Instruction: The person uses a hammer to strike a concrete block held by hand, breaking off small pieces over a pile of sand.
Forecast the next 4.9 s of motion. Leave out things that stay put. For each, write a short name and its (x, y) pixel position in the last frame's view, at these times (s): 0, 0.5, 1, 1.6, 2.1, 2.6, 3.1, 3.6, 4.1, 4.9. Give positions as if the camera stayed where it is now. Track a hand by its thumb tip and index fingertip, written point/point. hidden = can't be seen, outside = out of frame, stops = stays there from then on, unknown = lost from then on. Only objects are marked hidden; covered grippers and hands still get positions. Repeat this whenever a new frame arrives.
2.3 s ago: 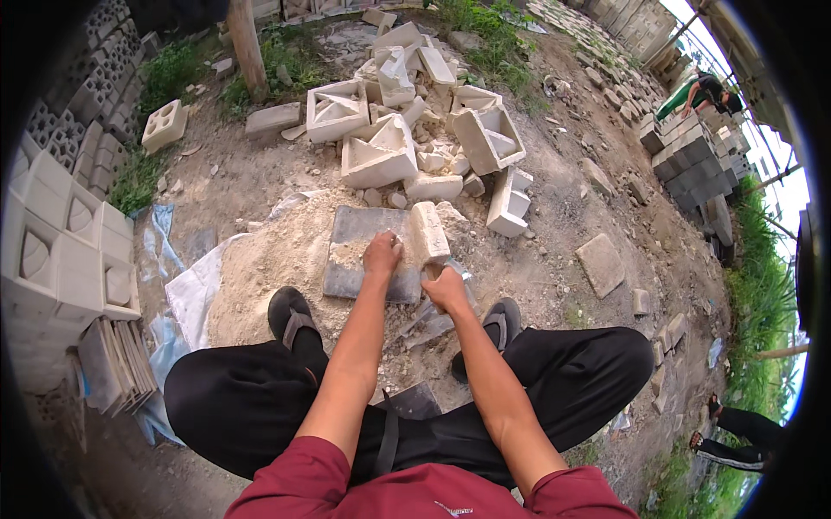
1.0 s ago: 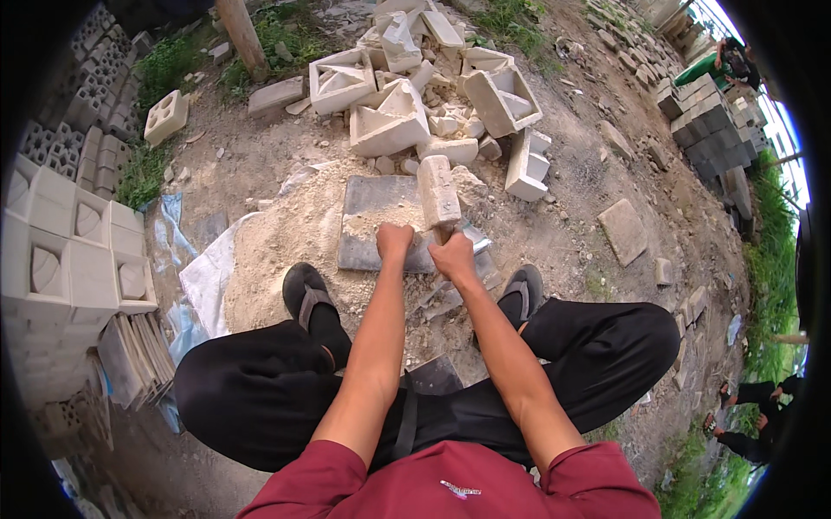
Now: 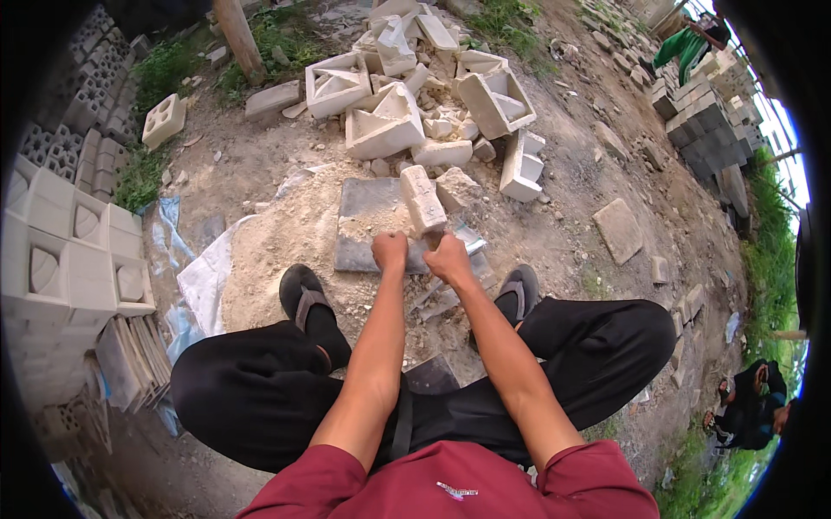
wooden mallet: (423, 202) (433, 216) (444, 191) (441, 151) (421, 204) (424, 216) (447, 146) (417, 192) (438, 220) (419, 206)
left hand: (398, 233)/(396, 238) (390, 225)/(392, 232) (375, 224)/(382, 224) (373, 228)/(383, 222) (383, 215)/(396, 213) (368, 219)/(378, 214) unknown
right hand: (429, 250)/(443, 239) (433, 261)/(448, 254) (425, 244)/(439, 231) (420, 213)/(430, 209) (429, 253)/(442, 245) (424, 266)/(438, 253) (422, 206)/(434, 200) (425, 245)/(439, 235) (444, 263)/(458, 258) (422, 256)/(435, 253)

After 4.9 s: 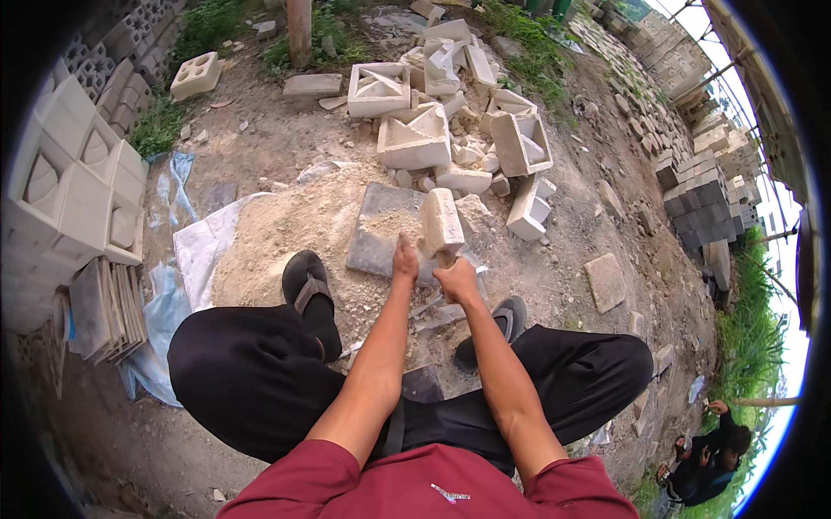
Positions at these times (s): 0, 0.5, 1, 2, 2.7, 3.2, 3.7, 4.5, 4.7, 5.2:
wooden mallet: (443, 222) (439, 243) (468, 183) (457, 229) (451, 228) (468, 227) (458, 228) (460, 224) (490, 174) (453, 241)
left hand: (406, 232)/(406, 230) (410, 235)/(410, 232) (417, 238)/(414, 233) (438, 248)/(431, 244) (433, 245)/(425, 243) (440, 251)/(439, 244) (435, 250)/(433, 243) (429, 247)/(430, 241) (412, 239)/(410, 232) (410, 235)/(407, 235)
right hand: (435, 269)/(446, 269) (433, 288)/(445, 279) (448, 236)/(458, 230) (451, 274)/(461, 270) (447, 274)/(459, 268) (455, 272)/(465, 269) (451, 273)/(460, 270) (446, 266)/(457, 265) (455, 227)/(466, 227) (443, 282)/(455, 279)

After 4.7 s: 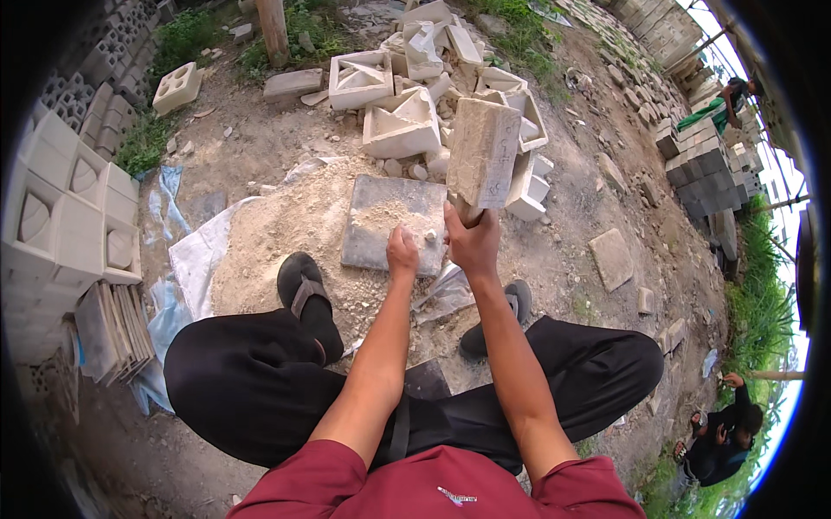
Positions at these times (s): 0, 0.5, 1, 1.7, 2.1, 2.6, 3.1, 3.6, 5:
wooden mallet: (482, 156) (450, 228) (457, 236) (500, 193) (450, 212) (459, 230) (481, 165) (456, 208) (460, 199)
left hand: (409, 229)/(406, 222) (406, 225)/(404, 225) (412, 231)/(410, 231) (406, 231)/(405, 233) (408, 228)/(407, 230) (414, 244)/(404, 228) stops
right hand: (449, 214)/(461, 213) (444, 271)/(457, 267) (454, 276)/(462, 273) (458, 235)/(464, 233) (449, 264)/(457, 263) (451, 273)/(460, 273) (458, 228)/(464, 227) (452, 262)/(458, 266) (449, 255)/(455, 264)

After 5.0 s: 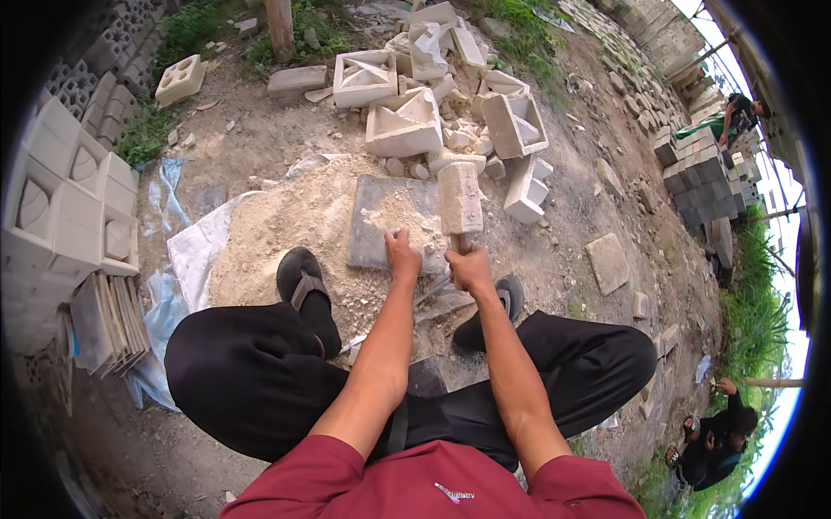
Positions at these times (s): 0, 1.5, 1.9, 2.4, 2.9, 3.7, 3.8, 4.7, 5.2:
wooden mallet: (460, 200) (449, 221) (467, 179) (449, 217) (439, 226) (457, 213) (470, 183) (466, 201) (442, 227)
right hand: (447, 255)/(453, 264) (438, 257)/(449, 259) (444, 238)/(448, 244) (441, 265)/(450, 272) (437, 273)/(450, 272) (451, 261)/(459, 266) (452, 239)/(456, 245) (447, 253)/(452, 251) (434, 279)/(442, 281)

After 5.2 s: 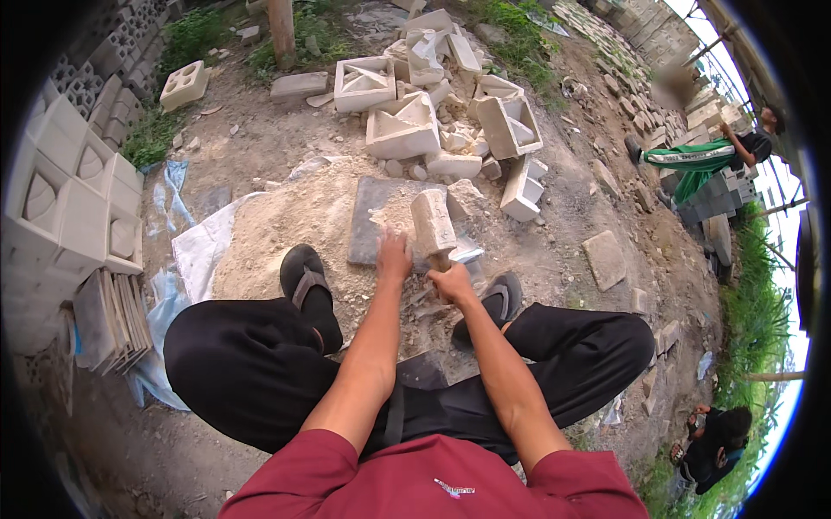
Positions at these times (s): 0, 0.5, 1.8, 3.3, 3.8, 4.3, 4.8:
wooden mallet: (434, 224) (468, 218) (452, 196) (441, 225) (423, 228) (444, 195) (462, 188)
left hand: (404, 247)/(399, 230) (423, 241)/(418, 218) (397, 233)/(380, 213) (395, 236)/(382, 218) (398, 231)/(392, 217) (405, 232)/(400, 221) (408, 226)/(408, 218)
right hand: (428, 275)/(435, 278) (451, 262)/(453, 268) (441, 241)/(449, 243) (432, 270)/(442, 276) (425, 269)/(436, 267) (426, 244)/(437, 248) (441, 239)/(445, 246)

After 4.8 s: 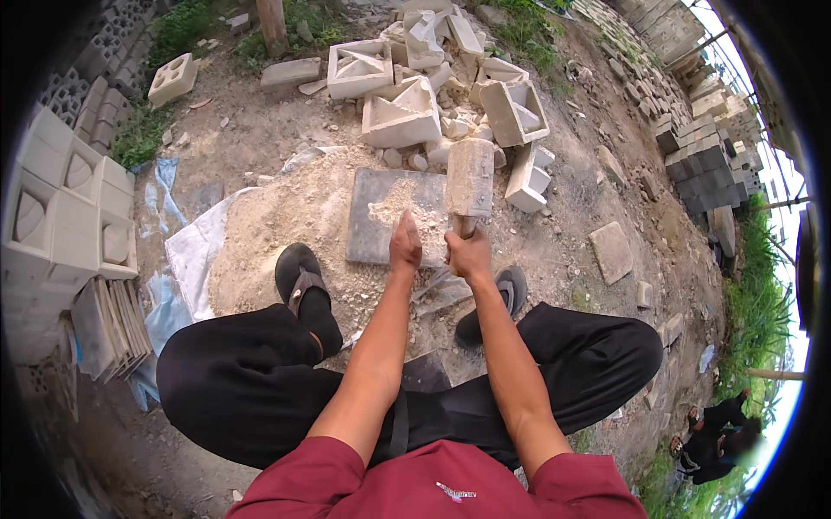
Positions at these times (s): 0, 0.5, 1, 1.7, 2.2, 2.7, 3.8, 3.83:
wooden mallet: (469, 180) (443, 204) (445, 215) (439, 212) (447, 216) (451, 172) (382, 104) (387, 105)
dark gray square slab: (397, 217) (397, 217) (397, 217) (397, 217) (397, 217) (397, 217) (359, 183) (360, 182)
left hand: (411, 220)/(411, 210) (383, 221)/(377, 209) (393, 218)/(385, 208) (393, 220)/(386, 209) (398, 222)/(390, 211) (390, 224)/(383, 214) (337, 213)/(318, 219) (340, 213)/(320, 220)
right hand: (446, 235)/(450, 241) (439, 252)/(446, 257) (436, 261)/(447, 264) (429, 261)/(441, 266) (439, 253)/(450, 255) (438, 229)/(443, 232) (385, 179)/(395, 178) (385, 180)/(395, 178)

